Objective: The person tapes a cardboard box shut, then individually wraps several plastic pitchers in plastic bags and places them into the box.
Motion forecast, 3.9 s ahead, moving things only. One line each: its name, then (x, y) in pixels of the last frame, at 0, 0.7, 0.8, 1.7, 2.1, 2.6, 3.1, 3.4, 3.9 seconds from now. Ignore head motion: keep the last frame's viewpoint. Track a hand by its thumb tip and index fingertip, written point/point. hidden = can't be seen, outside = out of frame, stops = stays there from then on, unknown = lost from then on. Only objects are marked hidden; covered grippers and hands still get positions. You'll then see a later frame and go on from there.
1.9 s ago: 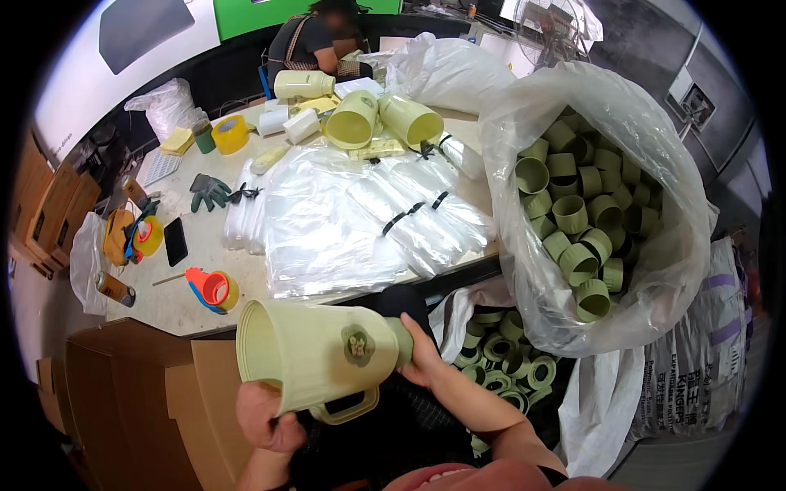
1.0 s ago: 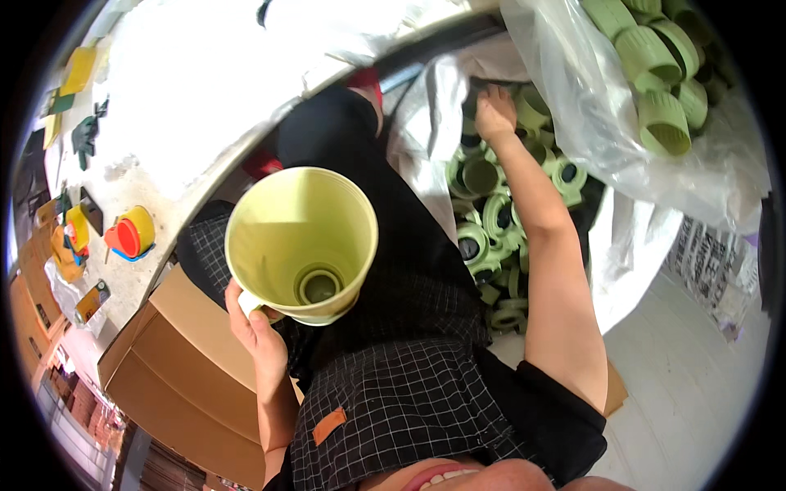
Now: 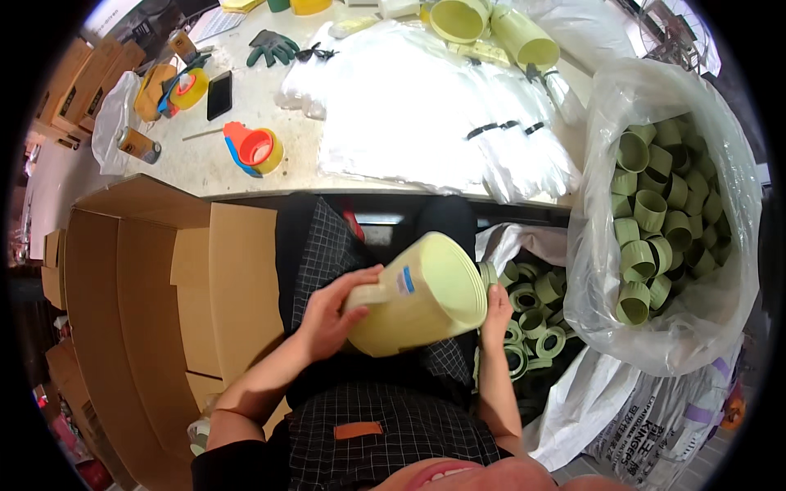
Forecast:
pale green plastic pitcher body: (415, 298) (406, 307) (406, 308) (420, 294) (407, 293) (407, 287) (407, 287) (411, 278) (178, 293)
green ribbed cup cap: hidden hidden hidden hidden (354, 305) hidden hidden hidden (202, 387)
green plastic base ring: (488, 280) (459, 282) (459, 282) (473, 265) (461, 260) (462, 253) (462, 253) (447, 236) (144, 241)
clear plastic bag: hidden hidden hidden hidden (410, 130) (438, 162) (470, 213) (440, 249) (169, 291)
left hand: (368, 305)/(373, 277) (366, 301)/(376, 278) (367, 301)/(377, 279) (390, 339)/(394, 306) (420, 139)/(418, 133) (432, 137)/(436, 152) (422, 188)/(417, 188) (403, 280)/(393, 252) (161, 349)/(141, 327)
right hand: (490, 288)/(488, 277) (456, 338)/(458, 281) (456, 335)/(458, 281) (487, 247)/(473, 222) (463, 262)/(457, 221) (464, 192)/(463, 185) (516, 221)/(518, 220) (449, 290)/(458, 274) (316, 352)/(289, 317)

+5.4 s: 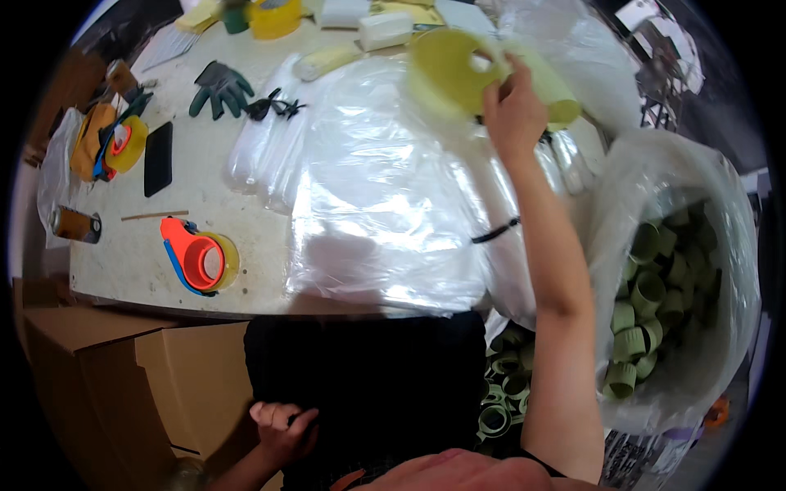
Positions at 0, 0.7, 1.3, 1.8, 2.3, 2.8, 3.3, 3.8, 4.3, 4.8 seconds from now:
pale green plastic pitcher body: (454, 74) (318, 337) (382, 426) (349, 415) (435, 403) (432, 409) (415, 452) (403, 458) (423, 441) (419, 434)
green ribbed cup cap: hidden (630, 331) (485, 434) outside (461, 473) (402, 479) hidden hidden hidden (363, 472)
green plastic base ring: hidden hidden hidden hidden hidden (495, 386) (477, 433) (471, 448) (478, 413) (468, 392)
left hand: (313, 425)/(314, 411) (220, 383)/(230, 360) (270, 391)/(284, 373) (201, 413)/(241, 379) (407, 439)/(374, 376) (373, 422)/(378, 389) (380, 452)/(387, 422) (384, 461)/(376, 420) (377, 455)/(386, 440) (411, 220)/(405, 226)
right hand: (495, 87)/(505, 62) (613, 333)/(635, 328) (505, 455)/(516, 399) (475, 428)/(496, 401) (501, 343)/(505, 366) (525, 384)/(514, 375) (475, 472)/(476, 427) (467, 476)/(476, 430) (489, 408)/(474, 377) (482, 378)/(460, 356)

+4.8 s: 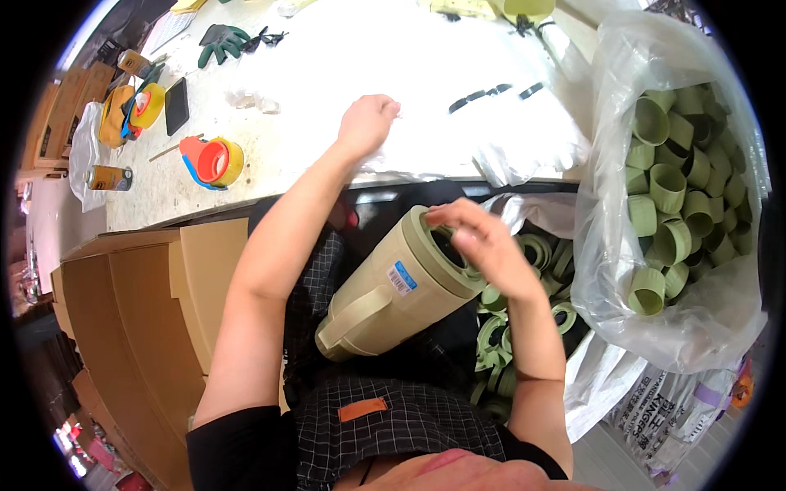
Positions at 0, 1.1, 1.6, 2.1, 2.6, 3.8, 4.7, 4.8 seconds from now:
pale green plastic pitcher body: (387, 295) (394, 288) (166, 369) (259, 392) (227, 411) hidden hidden hidden
pale green plastic pitcher body: (526, 7) (526, 7) (526, 7) (526, 7) (526, 7) (422, 285) (384, 246) (375, 249)
green ribbed cup cap: (329, 340) (339, 350) (210, 432) (257, 420) (235, 427) hidden hidden hidden
green ribbed cup cap: (647, 291) (647, 291) (647, 291) (647, 291) (647, 291) (647, 291) (571, 259) (537, 268)
green plastic base ring: (442, 250) (432, 240) (132, 255) hidden hidden hidden hidden hidden
clear plastic bag: (393, 117) (430, 253) (163, 364) (259, 388) (226, 408) hidden hidden hidden
left hand: (394, 106)/(391, 114) (377, 277)/(367, 242) (171, 369)/(157, 351) (236, 394)/(237, 395) (196, 364)/(180, 350) (354, 260)/(363, 206) (292, 243)/(309, 229) (280, 246)/(297, 233)
right hand: (452, 229)/(434, 212) (451, 292)/(447, 277) (322, 373)/(300, 357) (375, 339)/(369, 332) (413, 149)/(418, 134) (456, 180)/(444, 193) (591, 276)/(596, 256) (574, 274)/(549, 246)

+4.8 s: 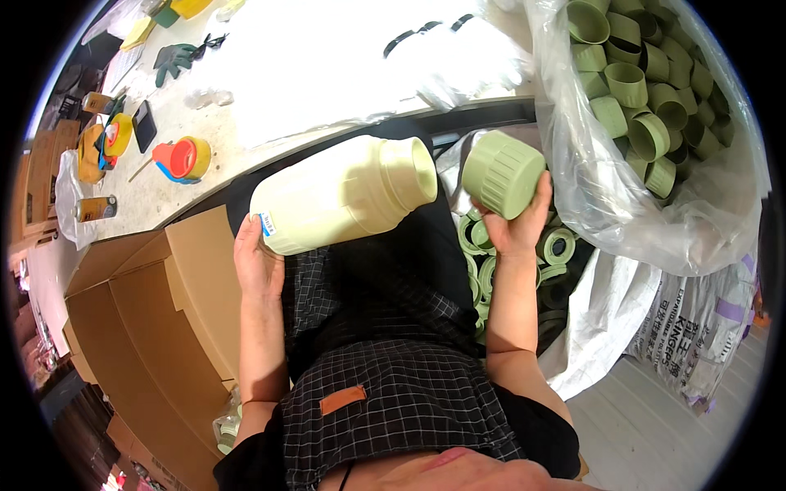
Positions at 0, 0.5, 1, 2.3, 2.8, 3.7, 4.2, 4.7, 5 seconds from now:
pale green plastic pitcher body: (341, 196) (328, 213) (331, 230) (380, 209) (384, 237) (372, 245) (368, 246) (357, 238) (366, 240)
green ribbed cup cap: (504, 174) (443, 206) (407, 259) (356, 300) hidden hidden hidden (324, 290) (324, 289)
green plastic base ring: hidden hidden hidden hidden (499, 193) (412, 199) (396, 191) (405, 190) (416, 192)
left hand: (254, 215)/(268, 200) (244, 238)/(253, 224) (251, 200)/(269, 196) (382, 244)/(361, 166) (336, 256)/(343, 229) (365, 285)/(349, 236) (363, 298)/(347, 248) (340, 71)/(335, 72) (310, 58)/(321, 66)
right hand: (546, 174)/(512, 152) (465, 223)/(460, 166) (410, 309)/(410, 257) (468, 293)/(481, 284) (494, 212)/(499, 194) (413, 231)/(418, 182) (404, 216)/(400, 174) (398, 186)/(386, 146) (381, 152)/(381, 153)

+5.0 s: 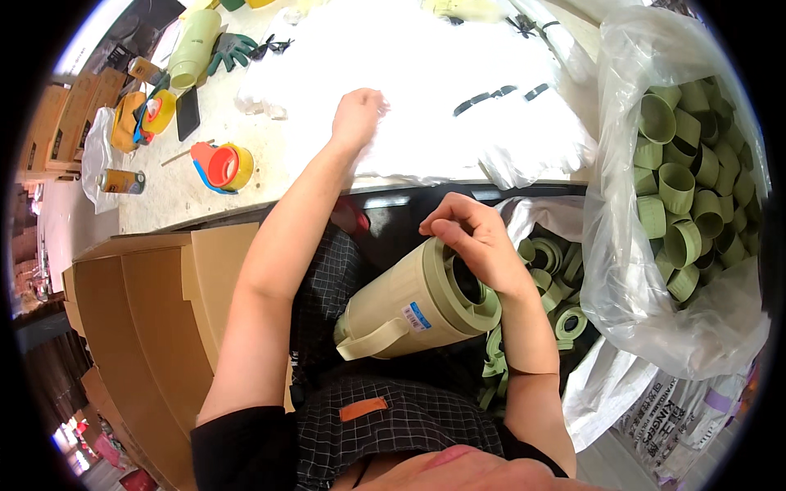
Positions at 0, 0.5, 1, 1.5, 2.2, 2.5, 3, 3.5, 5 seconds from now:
pale green plastic pitcher body: (399, 307) (399, 307) (399, 307) (265, 248) (246, 371) hidden hidden hidden hidden
pale green plastic pitcher body: (194, 47) (194, 47) (194, 47) (194, 47) (194, 47) (194, 47) (186, 57) (244, 86) (374, 305)
green ribbed cup cap: (343, 331) (343, 331) (343, 331) (303, 353) (253, 394) hidden hidden hidden hidden
green plastic base ring: (463, 285) (463, 285) (463, 285) (202, 203) hidden hidden hidden hidden hidden
clear plastic bag: (387, 113) (459, 198) (463, 223) (268, 257) (244, 367) hidden hidden hidden hidden
left hand: (372, 93)/(382, 103) (433, 200)/(432, 213) (399, 227)/(389, 212) (254, 334)/(232, 309) (239, 377)/(244, 380) (196, 268)/(180, 249) (190, 77)/(156, 84) (246, 171)/(210, 129) (291, 279)/(307, 267)
right hand: (433, 228)/(431, 225) (459, 218)/(462, 204) (517, 262)/(517, 250) (354, 349)/(344, 307) (358, 344)/(345, 324) (322, 301)/(310, 282) (341, 308)/(333, 293) (371, 210)/(343, 212) (496, 305)/(494, 254)

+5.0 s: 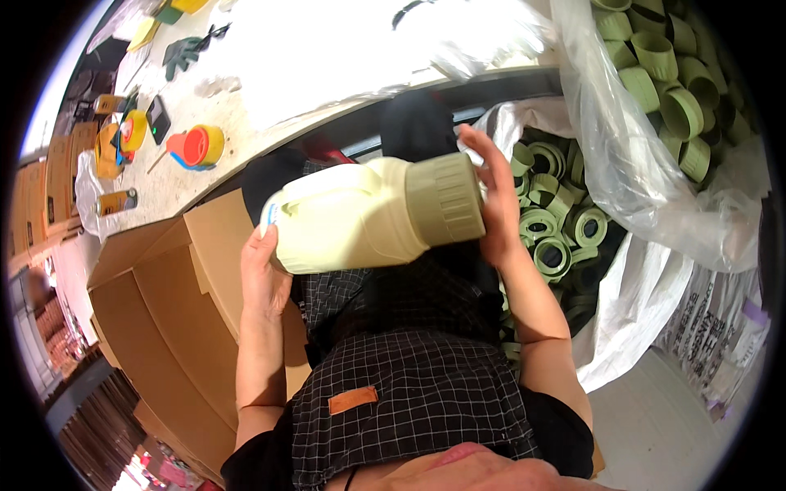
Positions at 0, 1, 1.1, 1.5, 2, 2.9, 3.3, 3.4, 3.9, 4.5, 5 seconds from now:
pale green plastic pitcher body: (344, 215) (374, 192) (358, 196) (326, 223) (289, 233) (313, 216) (259, 220) (256, 216) (387, 187) (343, 212) (282, 248)
green ribbed cup cap: (445, 199) (427, 269) (424, 266) (447, 243) (454, 204) (456, 202) (440, 208) (434, 223) (390, 251) (335, 286) (325, 298)
green plastic base ring: hidden hidden hidden hidden hidden hidden hidden hidden hidden (544, 179) (488, 159)
left hand: (273, 223)/(289, 209) (245, 155)/(265, 166) (230, 160)/(261, 153) (227, 228)/(245, 227) (245, 260)/(259, 241) (260, 210)/(277, 206) (206, 221)/(227, 211) (204, 257)/(219, 235) (384, 250)/(371, 173) (322, 225)/(331, 194) (319, 240)/(334, 211)
right hand: (478, 189)/(465, 139) (418, 287)/(425, 227) (408, 297)/(418, 229) (420, 282)/(449, 213) (472, 184)/(450, 165) (469, 215)/(477, 157) (457, 208)/(450, 160) (441, 198)/(424, 180) (495, 245)/(510, 238) (513, 173)/(514, 155) (501, 156)/(496, 142)

